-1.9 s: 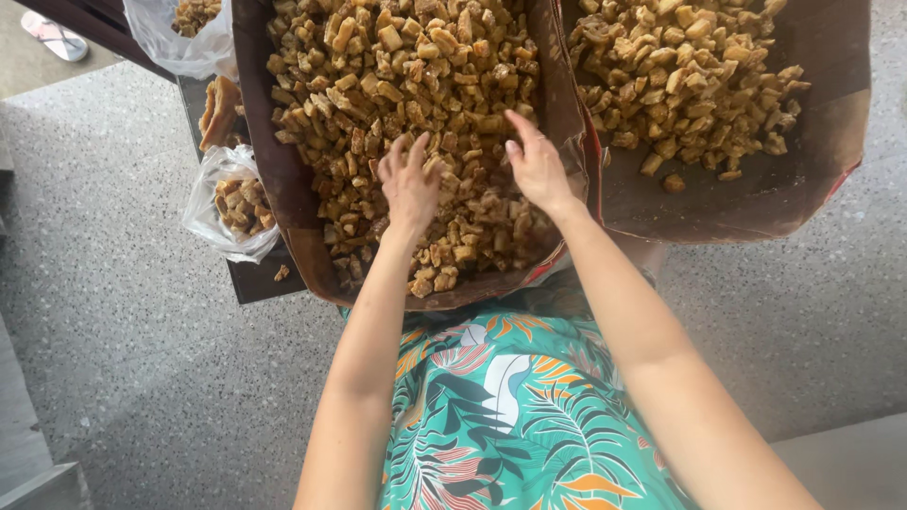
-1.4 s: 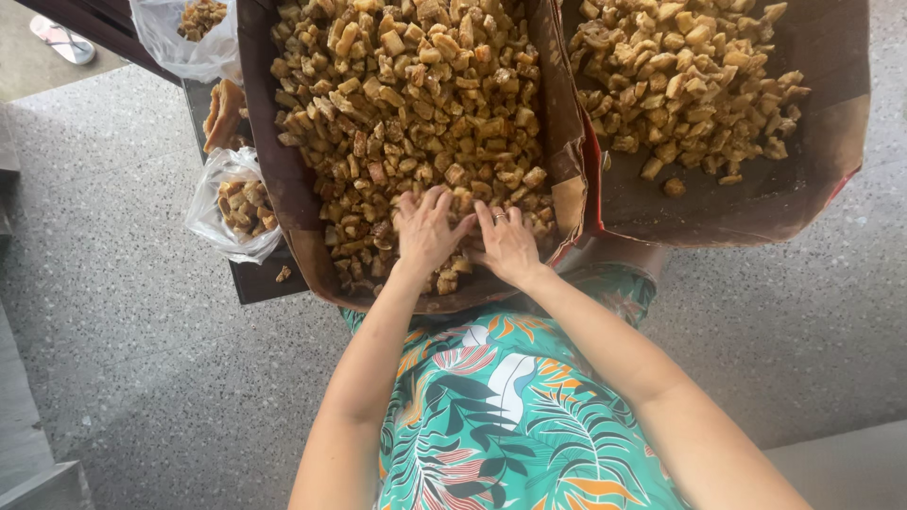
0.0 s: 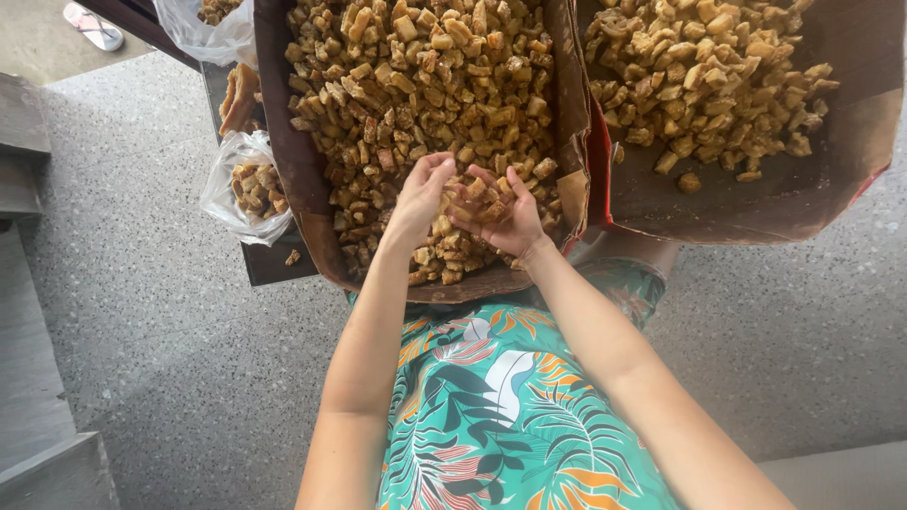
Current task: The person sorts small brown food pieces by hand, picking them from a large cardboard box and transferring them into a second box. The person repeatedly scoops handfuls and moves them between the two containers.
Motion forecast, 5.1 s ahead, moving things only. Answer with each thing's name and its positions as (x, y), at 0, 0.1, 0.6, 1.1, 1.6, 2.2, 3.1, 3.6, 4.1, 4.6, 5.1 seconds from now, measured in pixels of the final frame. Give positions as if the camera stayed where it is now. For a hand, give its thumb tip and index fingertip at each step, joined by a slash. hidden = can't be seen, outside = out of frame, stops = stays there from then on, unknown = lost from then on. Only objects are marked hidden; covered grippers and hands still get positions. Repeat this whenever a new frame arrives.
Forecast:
handful of brown food pieces: (482, 201) (485, 202) (486, 205) (503, 191) (493, 193) (504, 204) (495, 200) (631, 102) hidden hidden hidden
left hand: (448, 162)/(451, 157) (446, 168)/(446, 152) (478, 168)/(488, 154) (472, 241)/(462, 195) (437, 212)/(436, 189) (489, 201)/(505, 169) (428, 231)/(427, 210) (446, 238)/(431, 217) (444, 234)/(429, 212) (465, 214)/(450, 166) (451, 213)/(447, 160)
right hand: (513, 171)/(474, 169) (509, 170)/(473, 168) (514, 167)/(470, 174) (536, 165)/(500, 157) (519, 170)/(493, 163) (517, 169)/(485, 159) (511, 173)/(489, 160) (670, 60)/(640, 52) unknown

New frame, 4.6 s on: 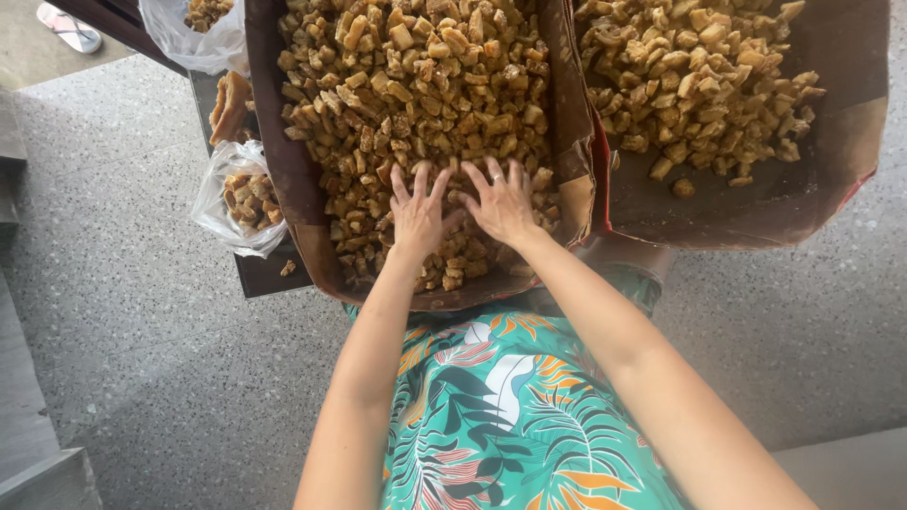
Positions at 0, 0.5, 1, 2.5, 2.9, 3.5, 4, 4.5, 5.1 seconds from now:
handful of brown food pieces: hidden hidden hidden (468, 199) (473, 202) (488, 205) (489, 207) (496, 198) (500, 196)
left hand: (461, 218)/(445, 170) (447, 217)/(442, 165) (436, 217)/(441, 182) (466, 208)/(455, 192) (455, 199)/(463, 198) (479, 189)/(483, 171) (484, 174)/(488, 153) (443, 200)/(435, 171) (434, 226)/(426, 215)
right hand: (463, 200)/(469, 165) (464, 228)/(461, 174) (476, 211)/(470, 188) (472, 198)/(457, 192) (492, 183)/(466, 180) (511, 174)/(476, 169) (508, 174)/(474, 174) (519, 166)/(490, 158) (518, 169)/(490, 154)

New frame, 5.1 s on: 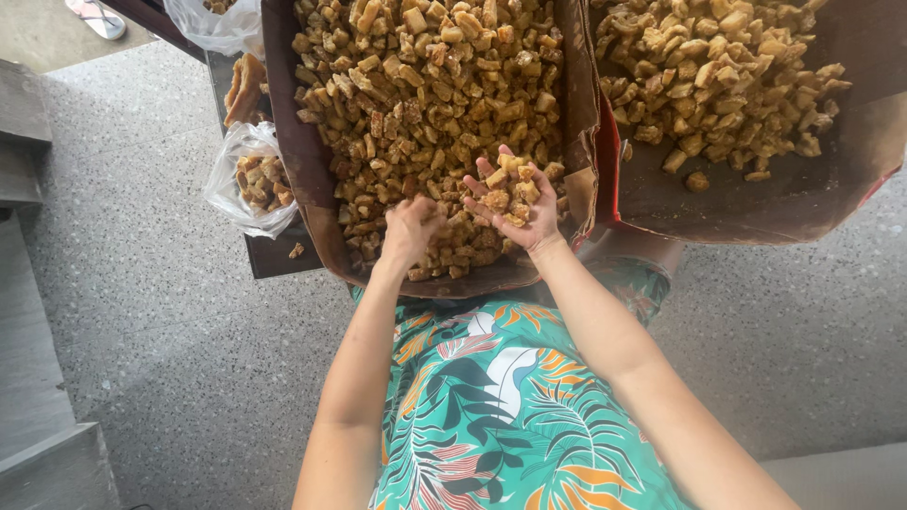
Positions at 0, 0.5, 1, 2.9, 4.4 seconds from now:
left hand: (443, 219)/(435, 207) (477, 194)/(488, 162) (482, 187)/(493, 164) (467, 242)/(453, 208) (435, 178)/(443, 176)

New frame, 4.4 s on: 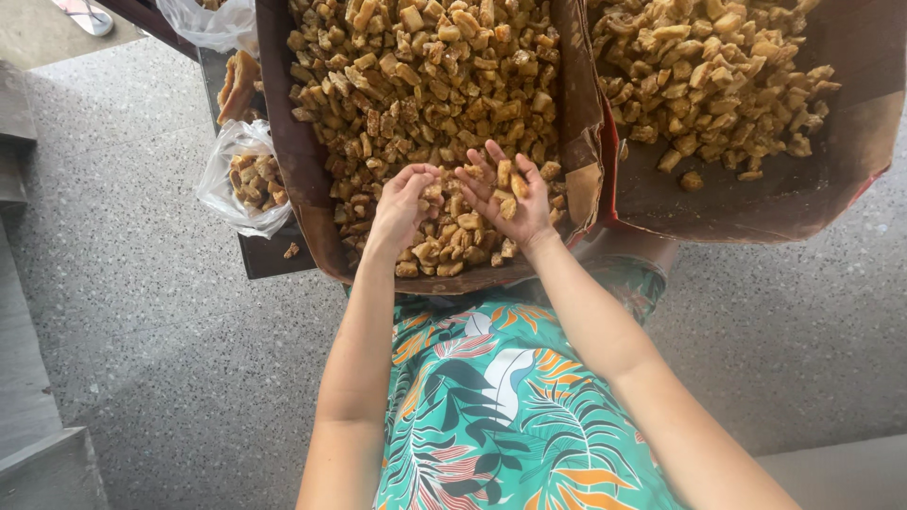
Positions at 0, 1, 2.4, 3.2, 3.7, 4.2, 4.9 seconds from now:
handful of brown food pieces: (507, 188) (515, 192) (531, 184) (516, 190) stops
left hand: (431, 176)/(439, 174) (475, 233)/(465, 200) (465, 193)/(460, 163) (452, 244)/(454, 225) (476, 192)/(482, 164) (479, 178)/(490, 154) (424, 221)/(422, 201)
right hand: (520, 157)/(490, 144) (541, 157)/(513, 152) (560, 154)/(528, 146) (552, 153)/(509, 145) (544, 156)/(500, 148) (538, 158)/(501, 153) (534, 157)/(508, 152)

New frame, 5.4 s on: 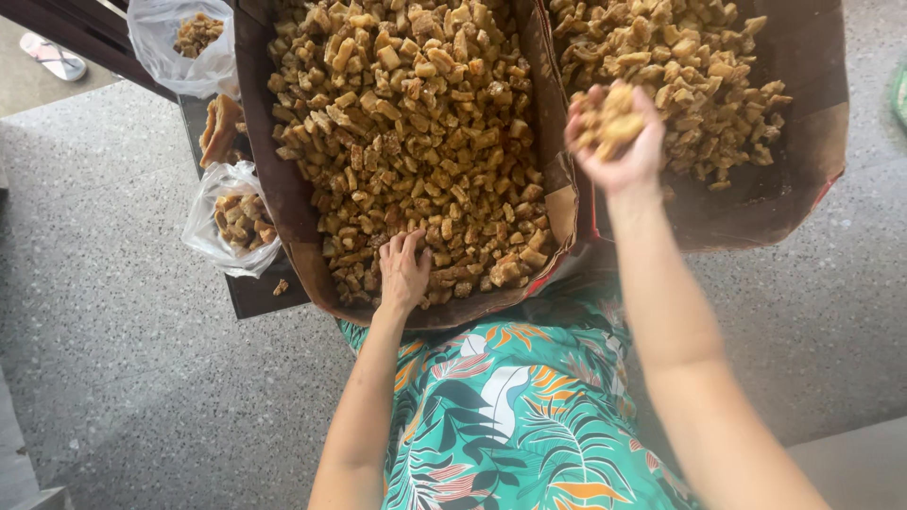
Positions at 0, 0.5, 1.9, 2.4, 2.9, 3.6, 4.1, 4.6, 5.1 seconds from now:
handful of brown food pieces: hidden hidden (466, 227) (478, 220) (513, 212) (479, 217) (477, 221) (477, 221) (488, 215)
left hand: (427, 254)/(420, 230) (427, 252)/(421, 227) (459, 240)/(445, 216) (453, 229)/(462, 218) (486, 271)/(481, 234) (392, 211)/(380, 203) (453, 175)/(457, 178) (436, 168)/(450, 167) (408, 218)/(400, 197)

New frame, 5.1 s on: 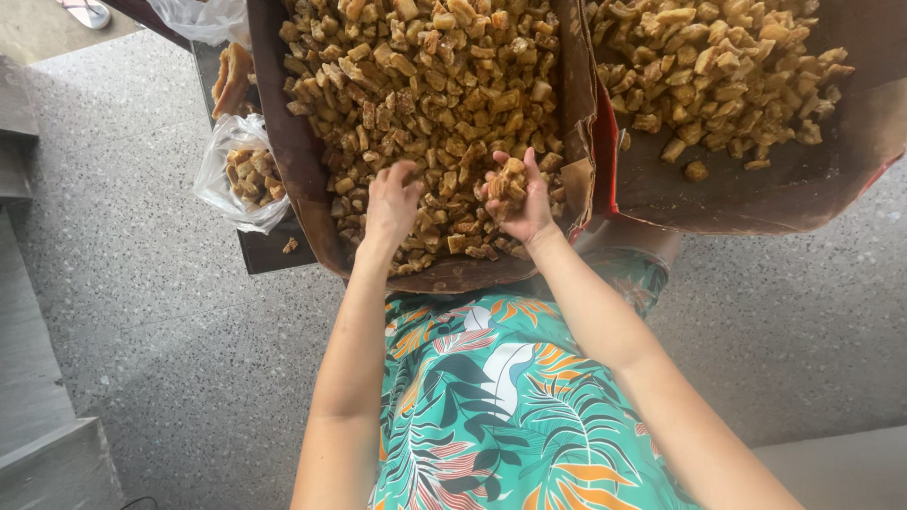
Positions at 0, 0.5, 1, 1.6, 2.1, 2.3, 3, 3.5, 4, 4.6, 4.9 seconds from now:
handful of brown food pieces: (506, 186) (504, 186) (506, 193) (496, 193) (497, 191) (497, 188) (646, 87) hidden hidden hidden hidden
left hand: (423, 185)/(415, 163) (415, 207)/(414, 192) (502, 174)/(500, 168) (480, 138)/(491, 133) (458, 156)/(466, 149) (449, 163)/(455, 151) (446, 241)/(428, 208) (442, 239)/(428, 210) (401, 190)/(352, 162) (390, 246)/(357, 205) (416, 236)/(388, 193)
right hand: (532, 148)/(497, 154) (525, 151)/(500, 151) (527, 150)/(482, 153) (515, 158)/(477, 152) (519, 156)/(482, 147) (520, 157)/(486, 152) (699, 49)/(658, 48) outside (482, 178)/(508, 129) (538, 224)/(524, 170) (479, 222)/(459, 158)

